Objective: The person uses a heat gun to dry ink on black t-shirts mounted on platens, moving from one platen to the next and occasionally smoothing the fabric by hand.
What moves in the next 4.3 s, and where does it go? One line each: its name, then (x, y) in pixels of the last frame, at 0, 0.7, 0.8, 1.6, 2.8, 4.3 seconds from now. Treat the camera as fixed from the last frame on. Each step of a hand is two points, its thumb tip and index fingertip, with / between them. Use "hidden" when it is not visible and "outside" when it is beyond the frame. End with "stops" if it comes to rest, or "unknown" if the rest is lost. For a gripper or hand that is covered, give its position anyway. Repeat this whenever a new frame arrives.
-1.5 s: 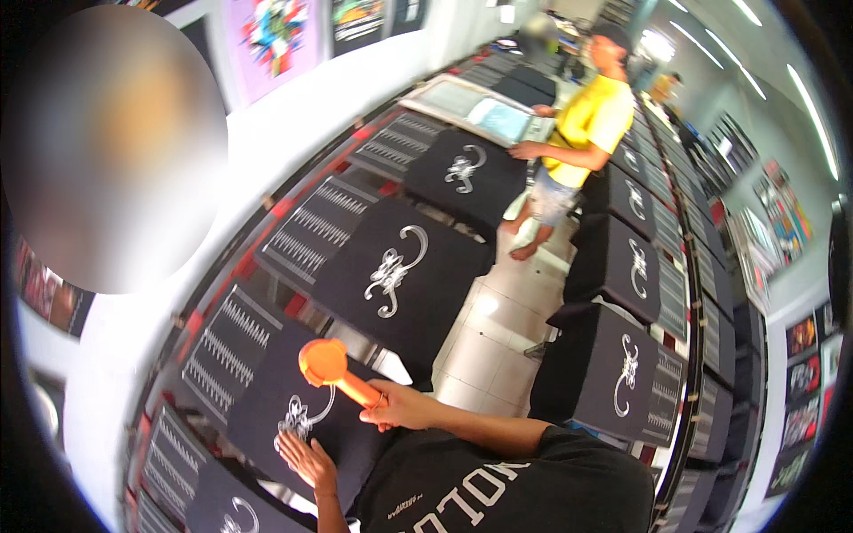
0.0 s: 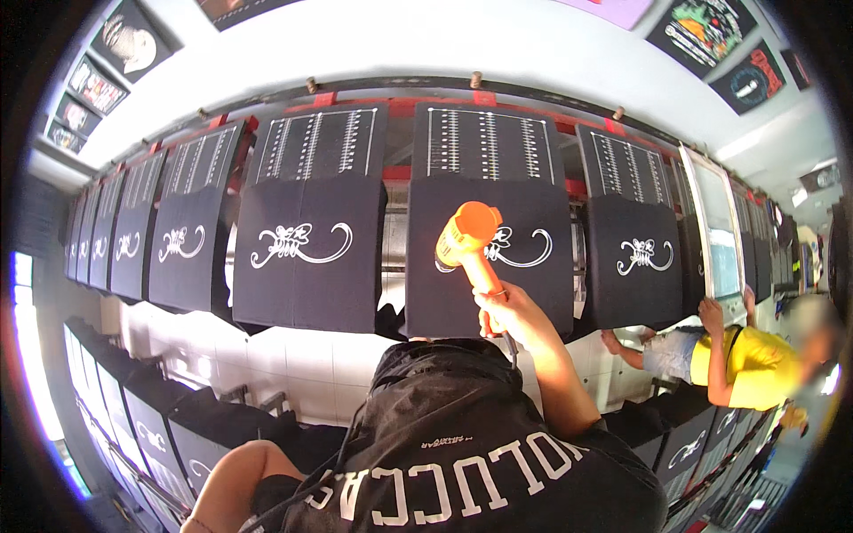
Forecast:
orange heat gun: (471, 247) (460, 245) (459, 243) (458, 258) (486, 220) (491, 211)
black power cord: hidden (250, 444) (251, 443) (278, 416) (278, 364) (275, 360)
right hand: (478, 295)/(479, 300) (466, 291)/(469, 296) (465, 290)/(468, 295) (469, 306)/(471, 308) (504, 265)/(504, 269) (508, 250)/(508, 258)

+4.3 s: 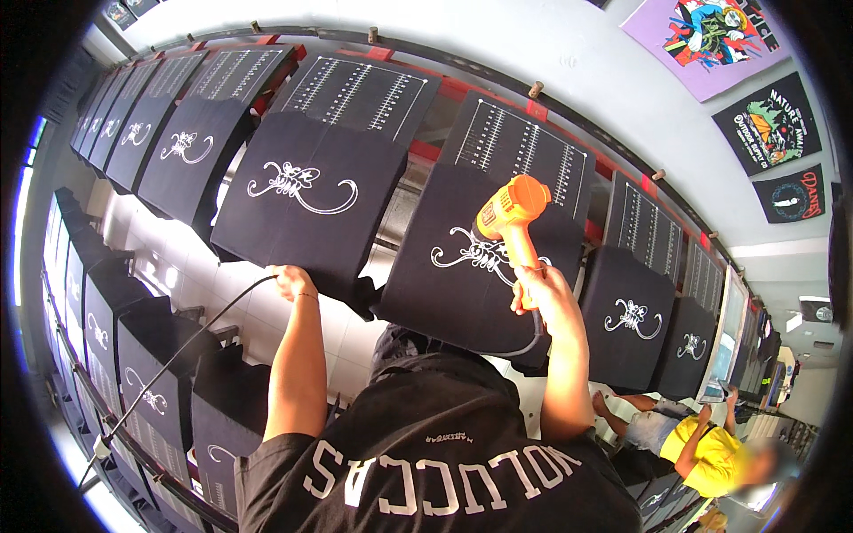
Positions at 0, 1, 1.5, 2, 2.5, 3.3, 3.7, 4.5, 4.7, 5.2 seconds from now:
orange heat gun: (513, 221) (509, 245) (526, 250) (528, 259) (542, 249) (546, 238) (540, 247) (541, 259) (532, 267) (546, 276)
right hand: (517, 267)/(513, 275) (513, 297)/(511, 301) (523, 301)/(519, 305) (532, 312)/(527, 313) (539, 295)/(535, 302) (545, 283)/(541, 291) (546, 295)/(540, 301) (540, 307)/(533, 312) (534, 316)/(527, 319) (536, 324)/(531, 329)

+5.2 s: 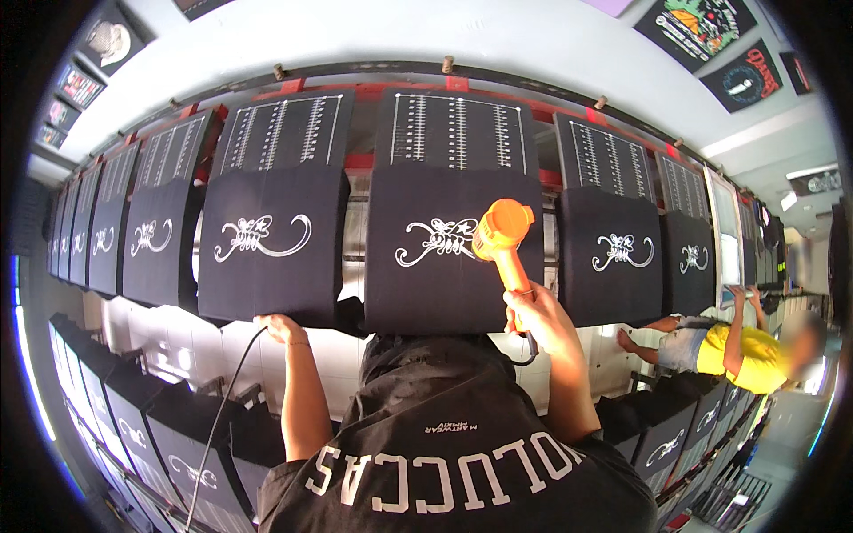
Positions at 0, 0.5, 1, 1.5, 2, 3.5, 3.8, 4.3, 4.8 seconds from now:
orange heat gun: (504, 243) (518, 249) (540, 246) (553, 235) (557, 219) (546, 243) (488, 223) (504, 286) (640, 249)
black power cord: (248, 349) (244, 352) (248, 348) (258, 357) (274, 358) (272, 358) (272, 357) (275, 355) (278, 368)
left hand: (253, 318)/(269, 316) (253, 314)/(271, 319) (254, 312)/(270, 316) (267, 318)/(284, 315) (285, 316)/(307, 320) (286, 318)/(307, 327) (288, 315)/(308, 322) (290, 315)/(307, 319) (293, 332)/(311, 325)
right hand: (508, 292)/(507, 298) (519, 298)/(517, 306) (538, 292)/(535, 299) (556, 279)/(553, 287) (566, 263)/(562, 270) (565, 283)/(556, 287) (498, 283)/(493, 276) (538, 332)/(523, 315) (633, 293)/(627, 289)

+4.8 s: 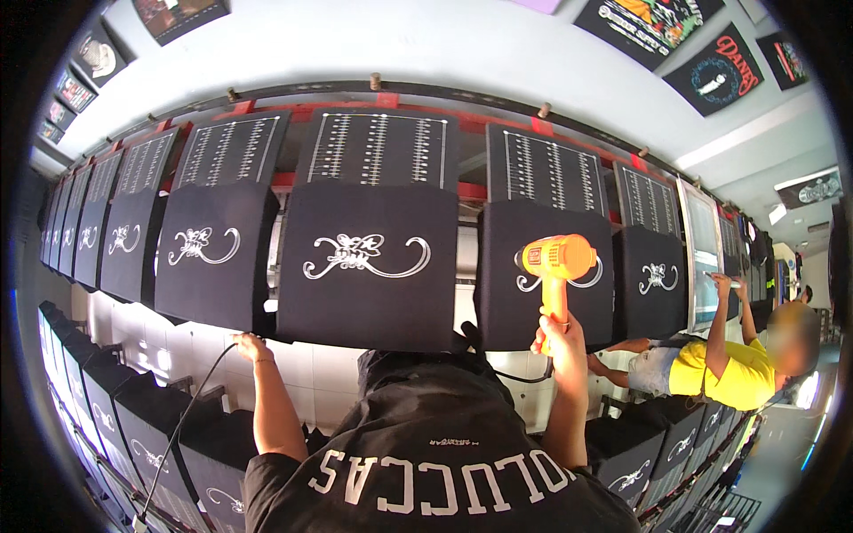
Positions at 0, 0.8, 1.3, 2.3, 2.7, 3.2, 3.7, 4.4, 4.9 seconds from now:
orange heat gun: (556, 268) (569, 271) (563, 268) (582, 271) (583, 263) (581, 253) (565, 250) (584, 249) (589, 255)
black power cord: (216, 365) (346, 403) (308, 363) (311, 354) stops
left hand: (230, 334)/(248, 329) (368, 368)/(385, 364) (338, 326)/(349, 329) (347, 319)/(346, 321) stops
right hand: (542, 318)/(540, 313) (582, 311)/(575, 314) (576, 308)/(569, 313) (587, 310)/(581, 316) (587, 302)/(581, 309) (582, 290)/(577, 296) (575, 289)/(568, 293) (588, 283)/(582, 290) (595, 286)/(589, 295)

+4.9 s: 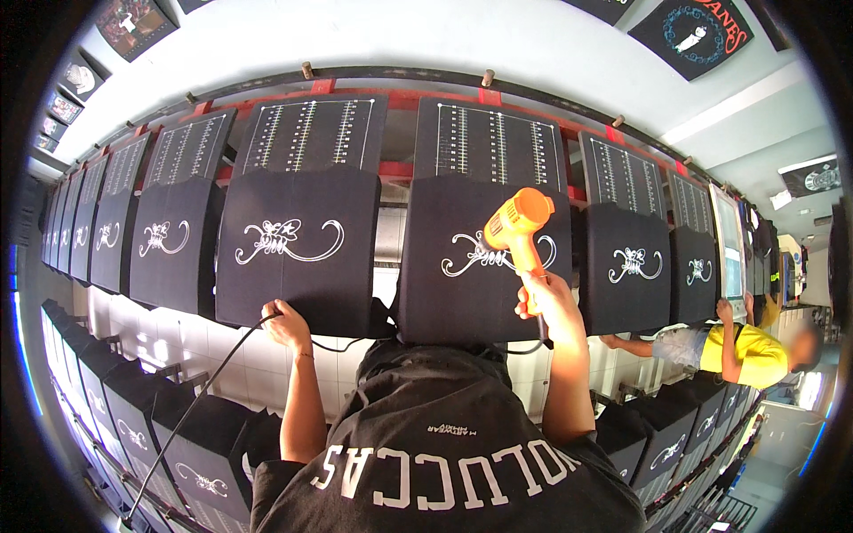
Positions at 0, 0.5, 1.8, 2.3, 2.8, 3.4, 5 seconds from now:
orange heat gun: (518, 232) (513, 248) (545, 237) (545, 219) (554, 227) (533, 229) (554, 259)
black power cord: (247, 334) (244, 335) (258, 352) (282, 360) (276, 354) stops
left hand: (277, 302)/(278, 305) (277, 301)/(277, 305) (283, 329)/(281, 321) (300, 330)/(312, 323) (295, 333)/(314, 331) (295, 333)/(317, 331) (297, 333)/(308, 333)
right hand: (525, 270)/(521, 280) (521, 293)/(518, 300) (549, 282)/(545, 288) (555, 260)/(551, 270) (568, 264)/(563, 273) (552, 268)/(549, 277) (571, 301)/(568, 305)

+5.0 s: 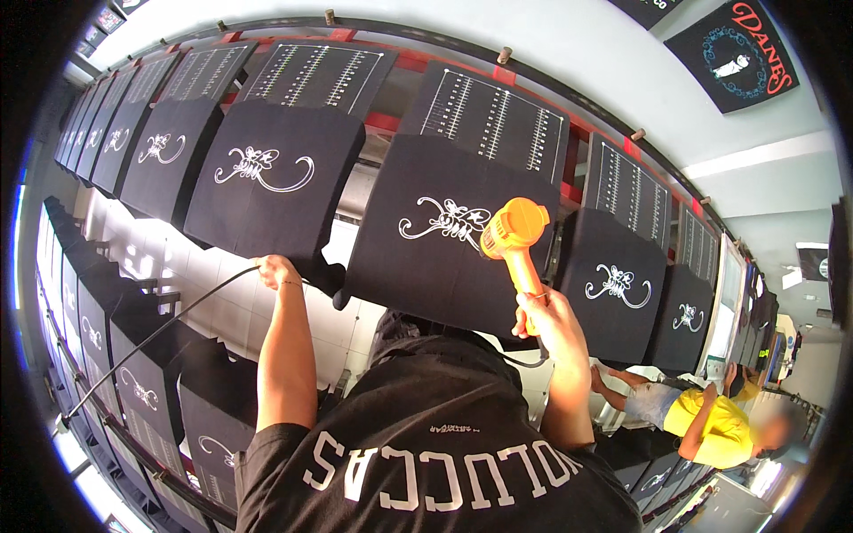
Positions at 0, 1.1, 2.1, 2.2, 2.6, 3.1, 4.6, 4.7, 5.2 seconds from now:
orange heat gun: (514, 243) (564, 251) (563, 219) (561, 217) (554, 217) (560, 248) (646, 293) stops
black power cord: (229, 280) (225, 283) (224, 286) (225, 285) (226, 285) (226, 287) (296, 363) (327, 391) (491, 432)
left hand: (254, 263)/(267, 267) (252, 259)/(265, 258) (251, 256)/(266, 251) (251, 255)/(266, 252) (250, 252)/(265, 253) (251, 255)/(266, 255) (314, 342)/(326, 336) (342, 362)/(357, 356) (541, 375)/(540, 372)
right hand: (522, 294)/(519, 299) (560, 296)/(552, 302) (559, 260)/(549, 268) (554, 259)/(544, 266) (548, 264)/(540, 273) (552, 293)/(543, 301) (643, 332)/(632, 332) stops

